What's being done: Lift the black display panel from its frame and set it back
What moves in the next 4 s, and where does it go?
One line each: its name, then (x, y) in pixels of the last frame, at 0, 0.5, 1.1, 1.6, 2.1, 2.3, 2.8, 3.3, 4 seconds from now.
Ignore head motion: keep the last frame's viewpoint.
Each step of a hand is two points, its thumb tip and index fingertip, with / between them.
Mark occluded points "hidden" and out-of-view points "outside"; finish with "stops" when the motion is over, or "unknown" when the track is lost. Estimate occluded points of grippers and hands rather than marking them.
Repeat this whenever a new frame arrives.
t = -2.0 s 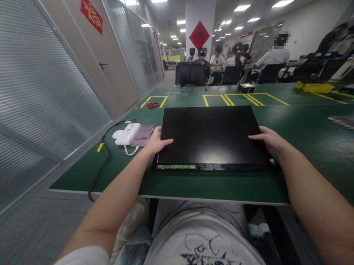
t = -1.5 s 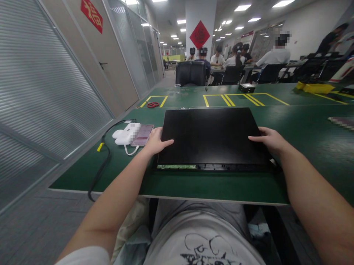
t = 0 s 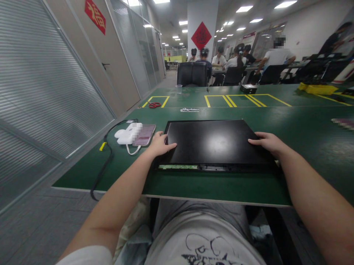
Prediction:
left hand: (175, 145)/(168, 137) (175, 145)/(168, 138) (175, 145)/(168, 137) (175, 145)/(169, 138) (167, 141)/(164, 138) (165, 141)/(164, 140) (164, 141)/(167, 141) unknown
right hand: (245, 141)/(246, 139) (245, 140)/(247, 138) (248, 139)/(251, 136) (248, 138)/(247, 135) (252, 138)/(251, 136) (255, 138)/(254, 137) (256, 138)/(254, 138) stops

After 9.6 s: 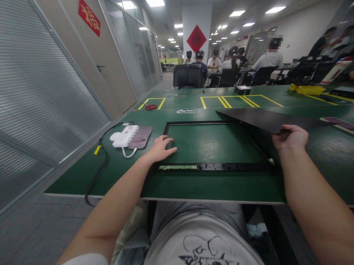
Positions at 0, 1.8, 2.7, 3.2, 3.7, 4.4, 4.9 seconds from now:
black display panel: hidden (207, 132) (208, 137) (208, 138) (209, 139) (210, 140) (208, 143)
left hand: (176, 149)/(173, 142) (166, 134)/(162, 134) (170, 138)/(165, 139) (171, 139)/(167, 140) (172, 140)/(170, 136) (171, 143)/(166, 141) (172, 144)/(164, 144)

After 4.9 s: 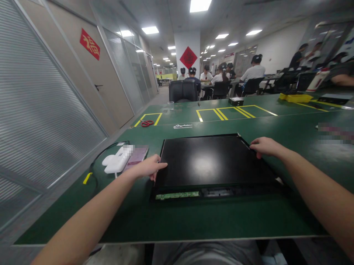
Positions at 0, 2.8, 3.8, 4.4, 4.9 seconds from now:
left hand: (170, 166)/(161, 167) (164, 159)/(162, 166) stops

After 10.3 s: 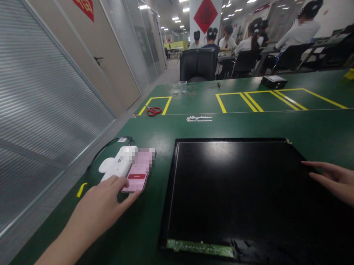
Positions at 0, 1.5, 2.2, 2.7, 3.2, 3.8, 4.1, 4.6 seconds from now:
pink-screen smartphone with white cable: hidden (144, 170) (145, 169) (144, 173) (146, 171) (147, 173) (146, 174) (146, 177)

